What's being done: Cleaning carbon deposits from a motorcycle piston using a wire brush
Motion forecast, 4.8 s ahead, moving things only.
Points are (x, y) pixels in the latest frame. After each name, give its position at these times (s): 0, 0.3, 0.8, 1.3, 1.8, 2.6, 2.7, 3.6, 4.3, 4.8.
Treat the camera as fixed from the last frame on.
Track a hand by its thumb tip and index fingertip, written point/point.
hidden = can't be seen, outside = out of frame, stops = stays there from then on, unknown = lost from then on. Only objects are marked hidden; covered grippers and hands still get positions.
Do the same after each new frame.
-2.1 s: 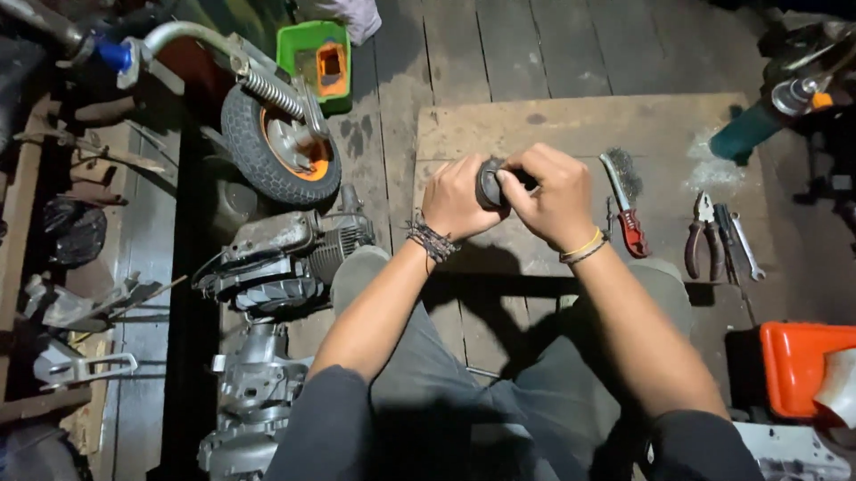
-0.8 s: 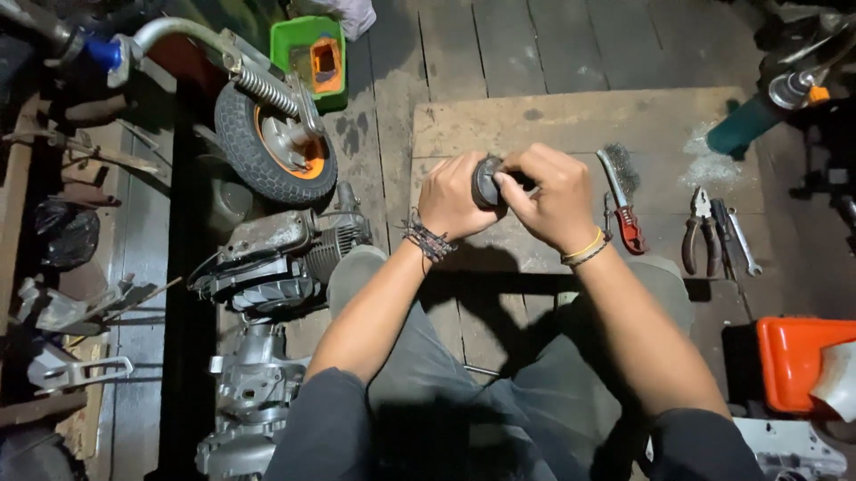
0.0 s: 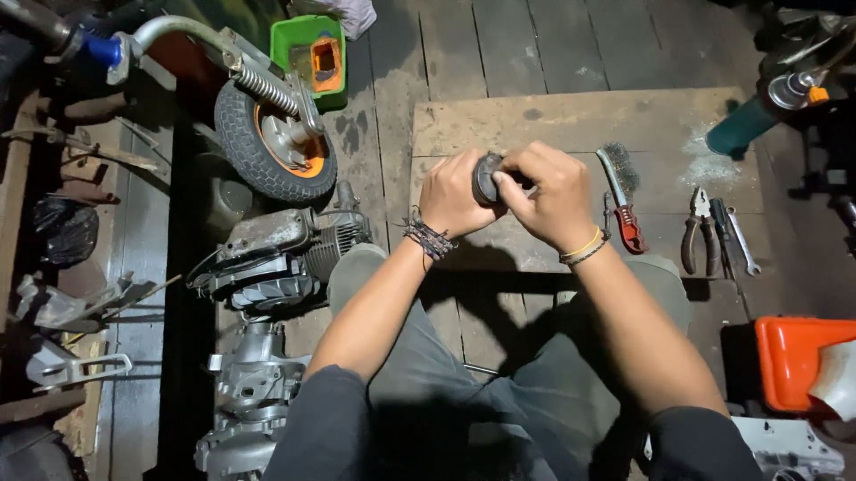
left hand: (499, 180)/(488, 165) (502, 188)/(487, 164) (504, 197)/(487, 168) (503, 196)/(488, 164) (502, 187)/(489, 164) (506, 200)/(490, 166) (501, 187)/(489, 164) (501, 207)/(489, 168) stops

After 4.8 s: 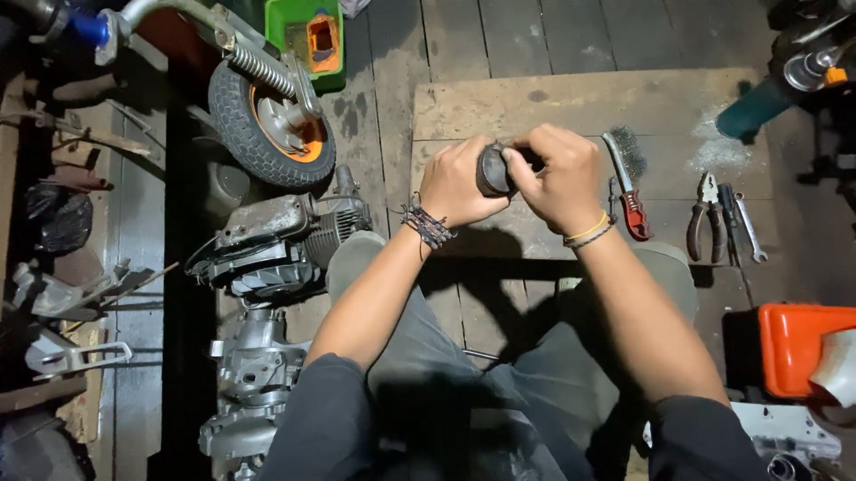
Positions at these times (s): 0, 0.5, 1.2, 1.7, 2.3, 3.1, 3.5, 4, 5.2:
left hand: (508, 192)/(494, 154) (501, 184)/(489, 147) (503, 172)/(492, 143) (505, 174)/(487, 143) (501, 174)/(490, 146) (497, 178)/(485, 147) (502, 179)/(484, 159) (501, 177)/(487, 148) (496, 182)/(486, 148)

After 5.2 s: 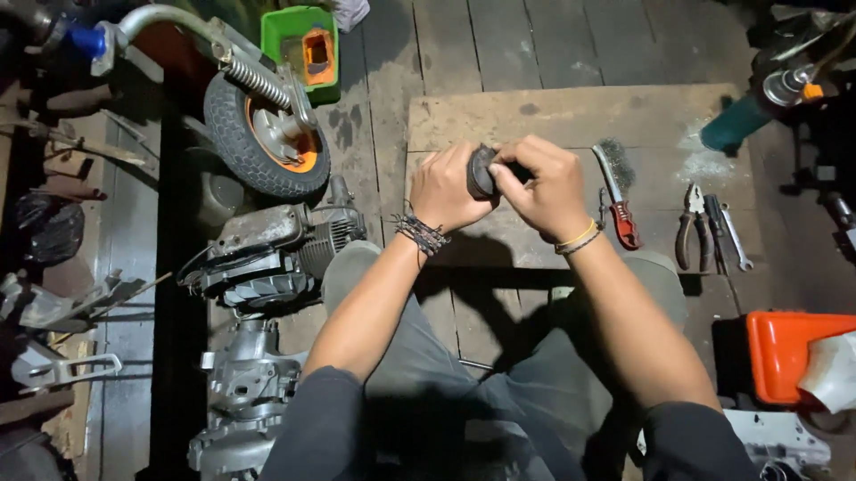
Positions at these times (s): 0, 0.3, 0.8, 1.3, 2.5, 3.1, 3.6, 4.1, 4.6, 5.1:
left hand: (490, 193)/(480, 160) (492, 192)/(480, 155) (495, 181)/(483, 157) (494, 197)/(481, 166) (501, 188)/(484, 160) (502, 195)/(487, 160) (506, 200)/(488, 164) (500, 187)/(484, 161) (495, 201)/(487, 165) (502, 201)/(486, 164)

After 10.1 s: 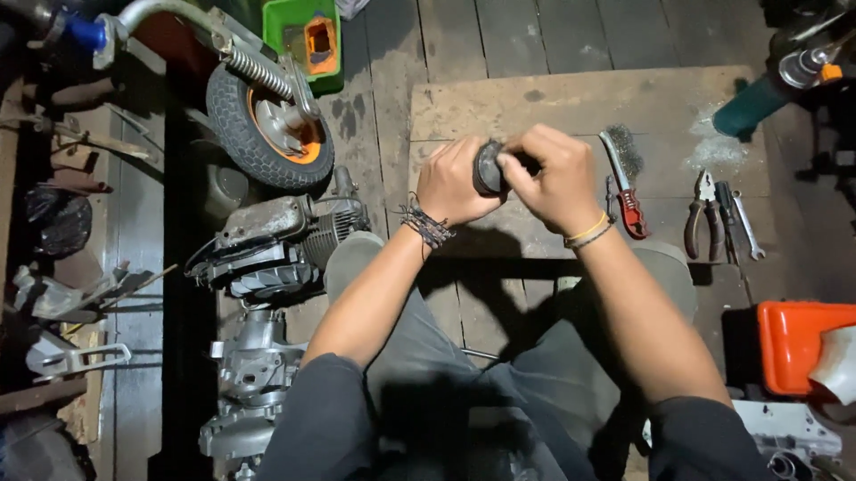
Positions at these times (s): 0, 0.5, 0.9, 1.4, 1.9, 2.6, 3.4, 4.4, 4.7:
left hand: (508, 184)/(490, 151) (501, 181)/(489, 151) (502, 184)/(490, 149) (500, 182)/(487, 147) (498, 180)/(484, 149) (499, 182)/(489, 150) (497, 179)/(483, 148) (498, 164)/(482, 143) (498, 172)/(480, 144)

